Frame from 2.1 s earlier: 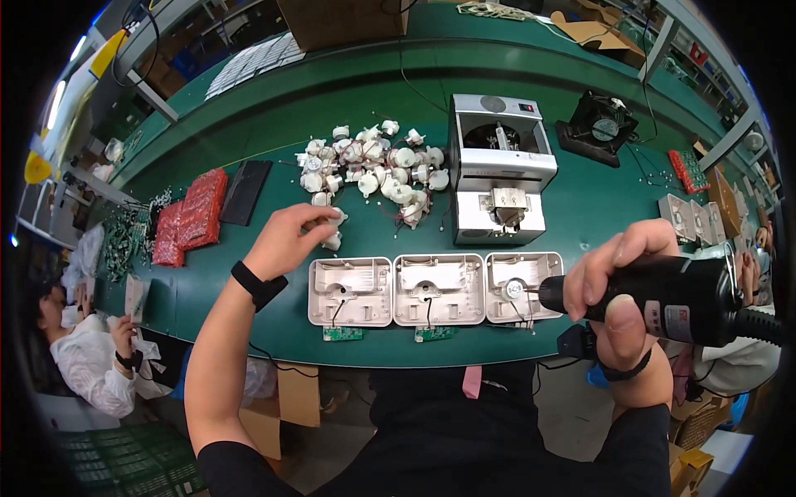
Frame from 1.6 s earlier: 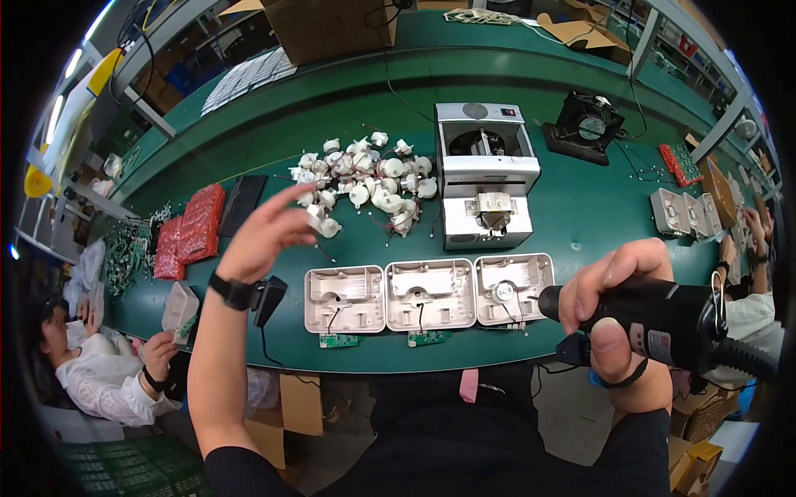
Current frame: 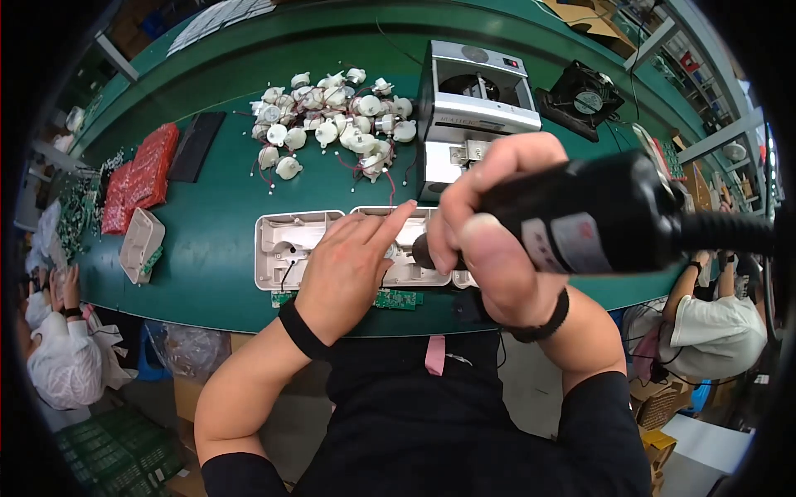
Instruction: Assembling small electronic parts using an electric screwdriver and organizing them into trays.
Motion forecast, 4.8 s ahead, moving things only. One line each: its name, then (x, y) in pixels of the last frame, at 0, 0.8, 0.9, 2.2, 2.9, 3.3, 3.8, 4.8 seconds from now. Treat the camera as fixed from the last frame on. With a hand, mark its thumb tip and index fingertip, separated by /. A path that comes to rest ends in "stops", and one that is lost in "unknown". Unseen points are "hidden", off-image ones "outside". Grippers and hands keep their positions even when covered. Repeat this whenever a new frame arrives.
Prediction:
black electric screwdriver: (560, 221) (604, 182) (621, 179) (415, 191) (628, 126) (601, 122) (682, 253) (659, 288)
white plastic housing with circuit board: (296, 250) (296, 250) (296, 250) (296, 250) (301, 251) (328, 259) (336, 258) (336, 258)
small white motor with wires: hidden (380, 250) (379, 248) hidden (420, 244) stops
small white motor with wires: (289, 166) (289, 166) (289, 166) (289, 166) (289, 166) (289, 166) (289, 170) (254, 242)
left hand: (383, 259)/(410, 200) (379, 279)/(381, 237) (379, 287)/(381, 246) (376, 299)/(376, 287) (358, 297)/(361, 267) (388, 299)/(392, 269) (289, 183)/(287, 157) (258, 257)/(267, 224)
right hand: (448, 238)/(487, 173) (559, 167)/(558, 122) (582, 153)/(576, 114) (321, 227)/(340, 181) (612, 86)/(596, 73) (592, 88)/(578, 78) (696, 249)/(675, 185) (661, 301)/(656, 210)

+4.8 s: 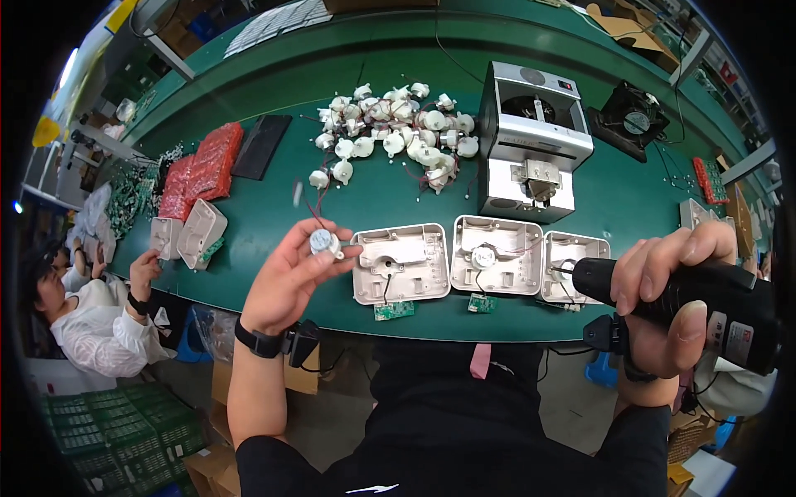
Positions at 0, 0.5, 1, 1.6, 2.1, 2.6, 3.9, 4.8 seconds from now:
black electric screwdriver: (684, 304) (675, 303) (648, 298) (437, 213) (415, 220) (423, 262) (628, 125) (480, 207)
white plastic housing with circuit board: (400, 263) (400, 263) (400, 263) (395, 264) (391, 266) (373, 274) (471, 267) (446, 286)
small white motor with wires: (323, 242) (368, 285) (388, 273) (387, 267) (389, 267) (379, 267) (449, 268) (449, 268)
left hand: (327, 256)/(337, 227) (379, 304)/(373, 280) (391, 290)/(383, 261) (392, 277)/(383, 245) (393, 277)/(383, 252) (392, 274)/(383, 248) (452, 283)/(443, 234) (461, 277)/(442, 200)
right hand: (683, 314)/(687, 234) (666, 315)/(667, 241) (626, 342)/(650, 245) (356, 248)/(406, 181) (355, 256)/(365, 209) (360, 286)/(365, 239) (602, 102)/(599, 93) (409, 241)/(422, 202)

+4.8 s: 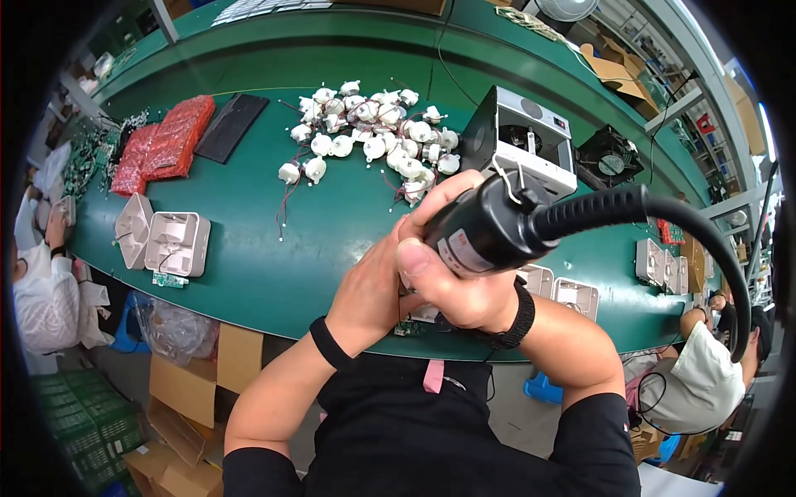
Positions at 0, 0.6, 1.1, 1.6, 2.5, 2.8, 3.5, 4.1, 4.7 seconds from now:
black electric screwdriver: (479, 230) (468, 218) (381, 191) (335, 225) (458, 275) (462, 280) (468, 288) stops
white plastic housing with circuit board: (575, 299) (575, 299) (575, 299) (579, 303) (635, 259) (647, 260) (663, 261) (663, 261) hidden
white plastic housing with circuit board: (535, 283) (535, 283) (535, 283) (502, 290) (591, 246) (613, 241) (633, 237) stops
white plastic housing with circuit board: (420, 302) (420, 300) (533, 290) (533, 290) (533, 290) (533, 290) (585, 300) (668, 244) (655, 237)
small white motor with wires: (507, 296) (507, 296) (507, 296) (489, 291) (588, 247) (612, 239) (642, 241) hidden hidden
small white motor with wires: (418, 281) (418, 281) (418, 281) (418, 281) (418, 281) (418, 281) (512, 297) (673, 246) hidden
left hand: (428, 291)/(422, 212) (417, 281)/(414, 218) (393, 323)/(401, 281) (347, 304)/(351, 277) (456, 342)/(454, 309) (459, 345)/(455, 311) (456, 353)/(459, 315) (457, 346)/(458, 312) (462, 343)/(460, 309)
right hand: (398, 255)/(420, 215) (399, 235)/(422, 210) (423, 260)/(451, 198) (536, 307)/(553, 314) (614, 255)/(619, 257) (631, 251)/(637, 254) (547, 306)/(549, 310) (671, 259)/(668, 265) (675, 249)/(675, 246)

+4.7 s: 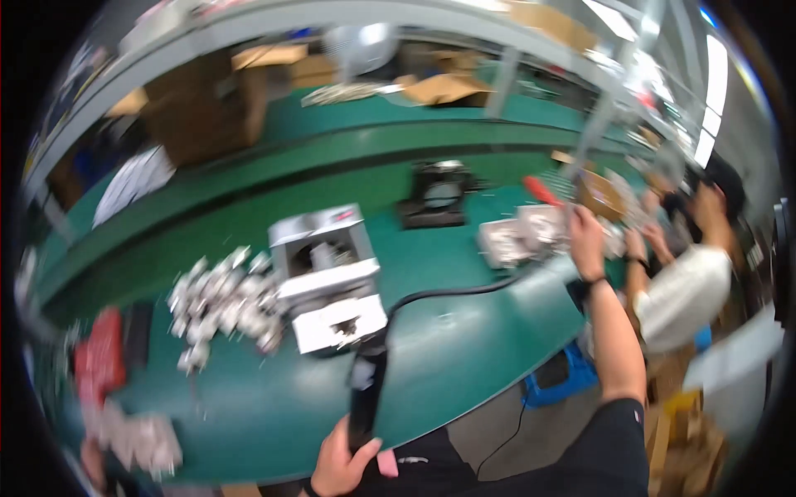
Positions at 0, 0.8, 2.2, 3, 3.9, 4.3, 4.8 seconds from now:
black electric screwdriver: (366, 391) (494, 336) (494, 361) (517, 334) (507, 344) (515, 336) (495, 347)
white plastic housing with circuit board: (154, 442) (154, 442) (366, 388) (384, 377) stops
white plastic housing with circuit board: (114, 429) (114, 429) (273, 400) (295, 403) stops
white plastic housing with circuit board: hidden (102, 408) (102, 408) (104, 408) (212, 410) (223, 405) (238, 420)
left hand: (382, 437)/(370, 408) (144, 438)/(134, 434) (328, 394)/(317, 371) (116, 408)/(105, 401) (248, 423)/(237, 410) (261, 419)/(250, 405) (281, 433)/(269, 417)
right hand: (575, 218)/(576, 214) (497, 315)/(490, 300) (492, 354)/(491, 324) (516, 318)/(514, 300) (500, 334)/(508, 308) (513, 322)/(515, 302) (488, 340)/(491, 315)

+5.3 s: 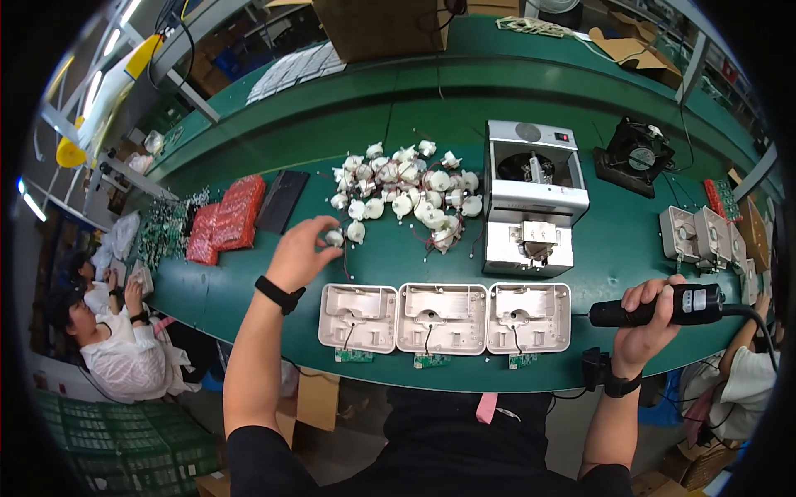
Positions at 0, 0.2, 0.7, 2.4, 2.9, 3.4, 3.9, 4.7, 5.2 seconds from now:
black electric screwdriver: (659, 307) (657, 315) (651, 286) (649, 351) (696, 342) (641, 198) (632, 314) (651, 258) (613, 312)
small white motor with wires: (333, 237) (315, 223) (303, 262) (514, 327) (518, 321) stops
left hand: (332, 244)/(330, 224) (316, 232)/(316, 216) (300, 267)/(304, 243) (511, 339)/(515, 318) (510, 341)/(514, 310) (506, 359)/(517, 324) (497, 355)/(519, 324) stops
right hand: (667, 291)/(669, 275) (670, 296)/(670, 282) (645, 267)/(651, 254) (618, 352)/(636, 322) (701, 358)/(692, 303) (601, 171)/(603, 151) (602, 314)/(614, 268) (631, 234)/(626, 204) (596, 309)/(601, 258)

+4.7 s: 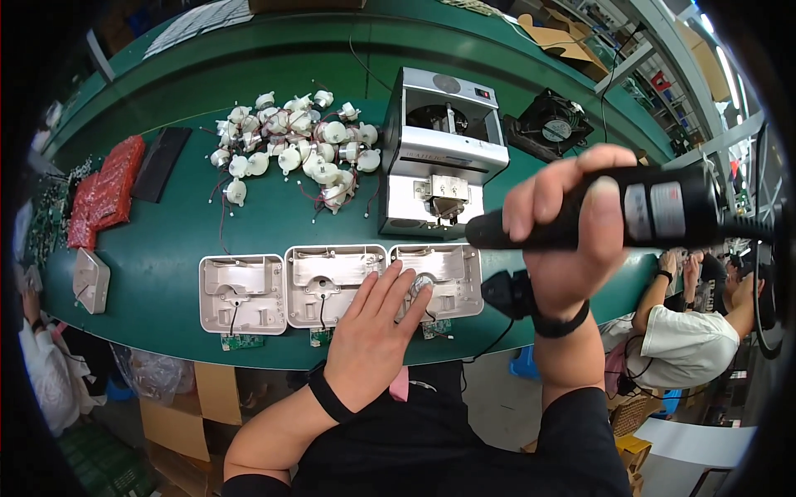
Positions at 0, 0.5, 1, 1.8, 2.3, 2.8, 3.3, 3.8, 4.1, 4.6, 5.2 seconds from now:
black electric screwdriver: (603, 211) (571, 266) (511, 269) (592, 152) (617, 230) (607, 268) (611, 319) (609, 337) (627, 335) (622, 333) hidden
small white motor with wires: (236, 191) (236, 191) (236, 191) (236, 191) (239, 190) (237, 198) (145, 199) (233, 297) (299, 340) (335, 347) (315, 297)
left hand: (405, 324)/(426, 290) (403, 323)/(424, 292) (409, 323)/(422, 303) (271, 283)/(275, 239) (235, 206)/(230, 186) (234, 209)/(229, 187) (137, 207)/(156, 182) (202, 296)/(236, 269) (274, 332)/(302, 298) (331, 375)/(336, 321) (311, 310)/(313, 287)
right hand: (585, 183)/(572, 156) (557, 262)/(547, 208) (438, 285)/(465, 229) (561, 122)/(559, 106) (605, 207)/(598, 170) (594, 279)/(580, 194) (604, 346)/(592, 237) (603, 372)/(584, 259) (619, 368)/(593, 264) (616, 367)/(588, 268) unknown

